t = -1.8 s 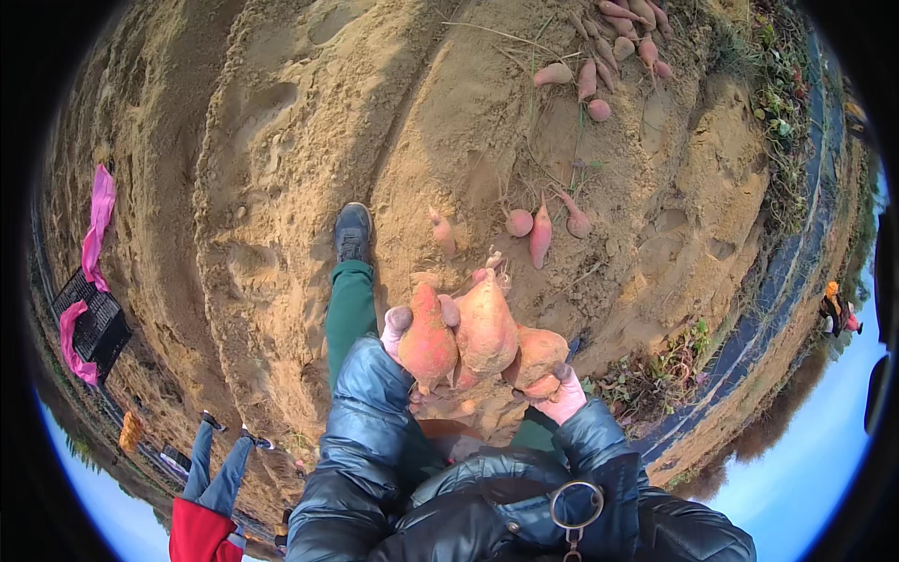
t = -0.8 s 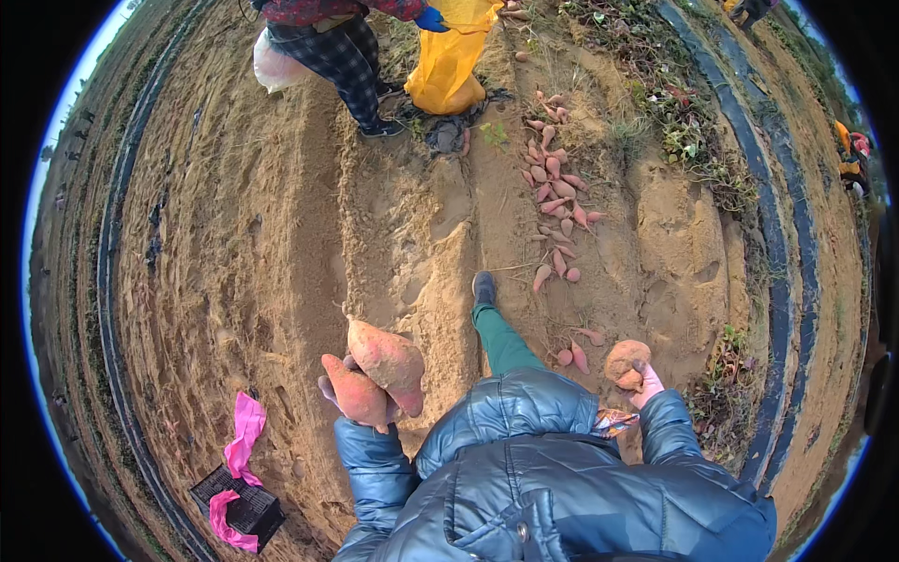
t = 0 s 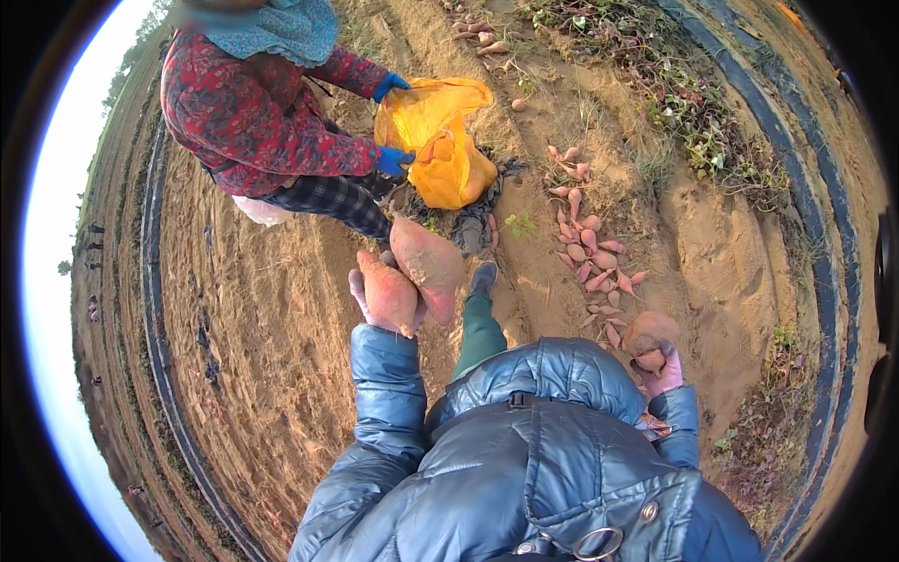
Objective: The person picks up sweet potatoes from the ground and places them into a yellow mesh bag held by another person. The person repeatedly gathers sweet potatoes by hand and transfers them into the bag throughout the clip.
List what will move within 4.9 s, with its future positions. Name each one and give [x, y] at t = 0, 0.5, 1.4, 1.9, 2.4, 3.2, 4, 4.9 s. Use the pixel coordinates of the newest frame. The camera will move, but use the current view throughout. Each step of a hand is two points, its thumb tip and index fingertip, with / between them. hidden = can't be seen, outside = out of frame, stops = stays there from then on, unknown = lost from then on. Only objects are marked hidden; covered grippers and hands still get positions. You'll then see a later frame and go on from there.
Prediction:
plump orange-pink sweet potato: [389, 295] [395, 136] hidden hidden hidden hidden hidden hidden
large tapered sweet potato: [427, 263] [414, 126] hidden hidden hidden hidden hidden hidden
round orange sweet potato: [650, 337] [591, 344] hidden hidden hidden hidden hidden hidden
scarred reddish sweet potato: hidden hidden hidden hidden [613, 271] [612, 278] [565, 258] [589, 284]
left hand: [345, 273]/[391, 249] [387, 109]/[397, 120] [428, 185]/[426, 177] [485, 210]/[493, 187] [549, 277]/[554, 265] [558, 272]/[557, 266] [564, 237]/[567, 258] [580, 257]/[580, 254]
right hand: [669, 345]/[650, 332] [607, 355]/[587, 352] [454, 192]/[463, 190] [588, 376]/[589, 381] [607, 338]/[615, 337] [615, 267]/[613, 269] [577, 261]/[553, 273] [601, 264]/[594, 268]

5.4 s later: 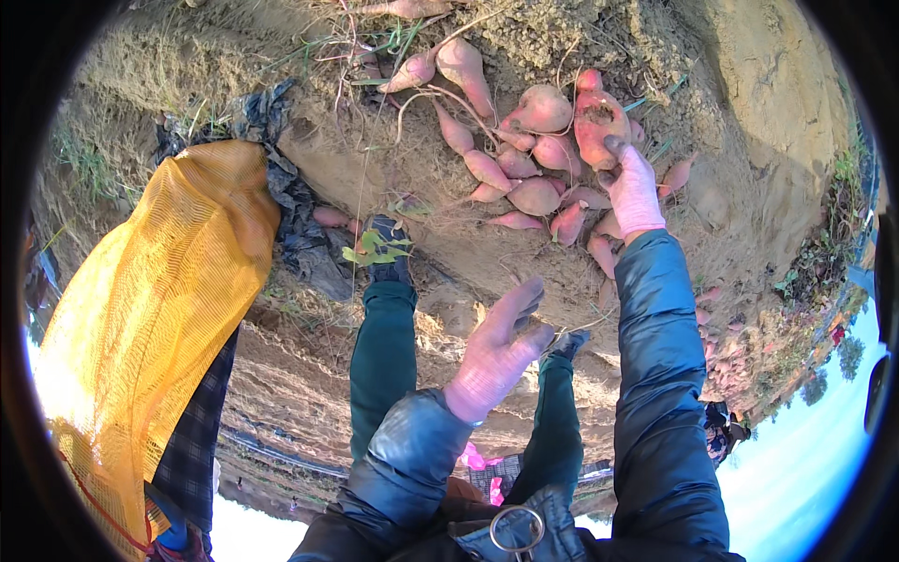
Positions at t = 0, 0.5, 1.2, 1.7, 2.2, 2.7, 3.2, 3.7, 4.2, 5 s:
scarred reddish sweet potato: [600, 124] [688, 20] [688, 20] [688, 20] [688, 20] [688, 20] [688, 20] [688, 20] [688, 20] hidden
pale pear-shaped sweet potato: [541, 111] [541, 111] [599, 177] [649, 45] [649, 45] [649, 45] [649, 45] [649, 45] [649, 45] hidden
dusty oval sweet potato: [534, 195] [534, 195] [534, 195] [521, 189] [576, 287] hidden hidden hidden hidden hidden
left hand: [547, 335]/[533, 283] [528, 326]/[515, 283] [520, 316]/[511, 276] [522, 315]/[514, 280] [483, 338]/[471, 307] [246, 523]/[193, 522] [234, 500]/[190, 445] [192, 466]/[191, 449] unknown
right hand: [607, 147]/[606, 141] [551, 143]/[586, 120] [636, 170]/[604, 150] [513, 205]/[538, 180] [587, 278]/[574, 269] [626, 399]/[632, 364] [620, 503]/[621, 472] [624, 475]/[619, 455] [862, 381]/[796, 254] unknown

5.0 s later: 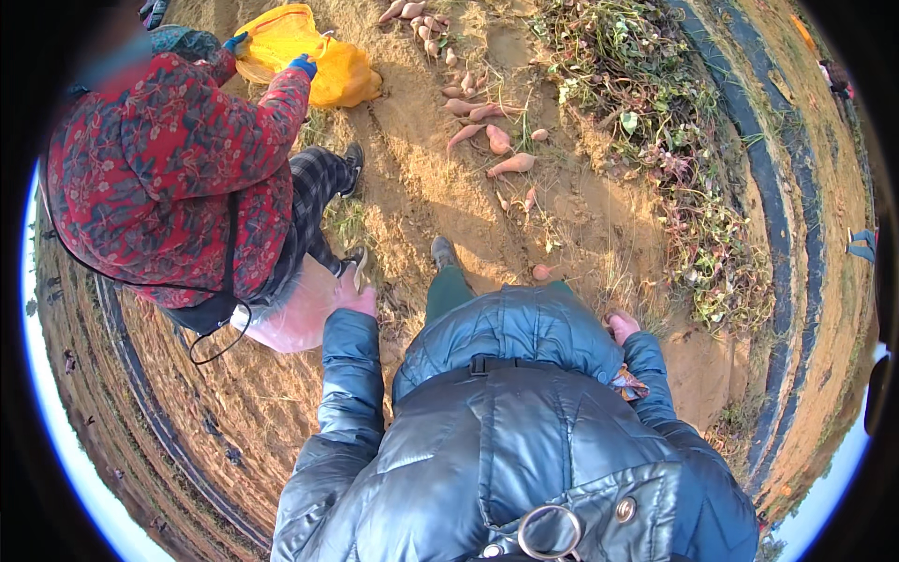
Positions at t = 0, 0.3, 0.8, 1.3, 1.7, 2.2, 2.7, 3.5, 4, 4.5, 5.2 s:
smooth pink sweet potato: [497, 138] [497, 138] [497, 138] [497, 138] [497, 138] [500, 140] [467, 118] [429, 121] [429, 125] [430, 118] [446, 119]
long-necked tan sweet potato: [461, 107] [461, 107] [461, 107] [461, 107] [461, 107] [461, 107] [461, 107] [461, 107] [464, 114] [437, 113] [456, 116]
left hand: [367, 287]/[350, 267] [351, 246]/[335, 227] [380, 211]/[363, 200] [458, 157]/[441, 146] [447, 159]/[438, 150] [456, 145]/[454, 149] [461, 123]/[461, 128] [419, 118]/[438, 131] [416, 121]/[436, 134] [414, 120]/[438, 129] [441, 119]/[457, 126]
right hand: [609, 316]/[606, 317] [598, 277]/[598, 274] [619, 215]/[618, 218] [610, 129]/[610, 131] [527, 139]/[531, 142] [502, 135]/[505, 151] [470, 128]/[478, 129] [472, 146]/[466, 144] [484, 123]/[488, 127] [458, 137]/[458, 124] [460, 138]/[466, 145]

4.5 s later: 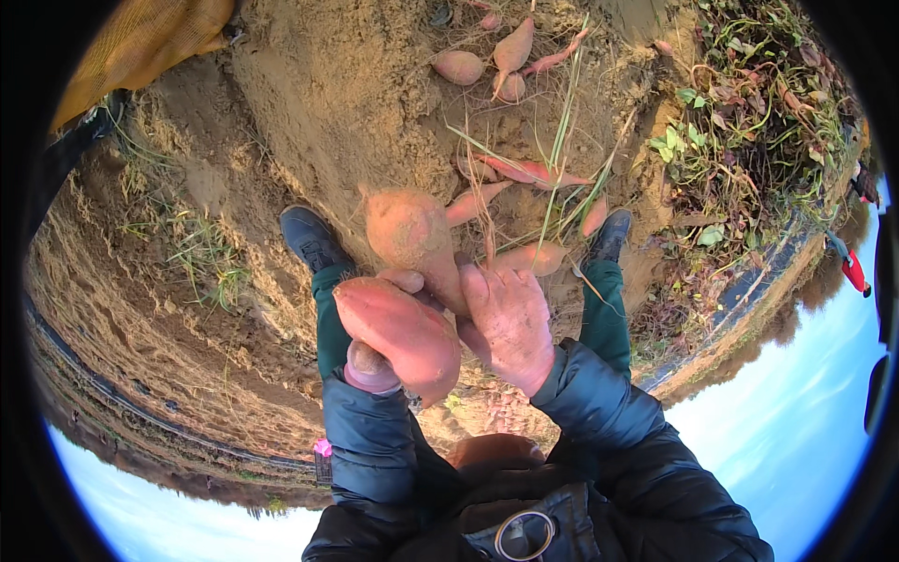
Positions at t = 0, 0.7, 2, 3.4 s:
smooth pink sweet potato: [402, 334] [452, 322] hidden hidden
long-necked tan sweet potato: [414, 239] [469, 226] hidden hidden
left hand: [354, 361]/[410, 282] [436, 328]/[465, 273] unknown
right hand: [460, 312]/[469, 270] [469, 336]/[470, 300] unknown

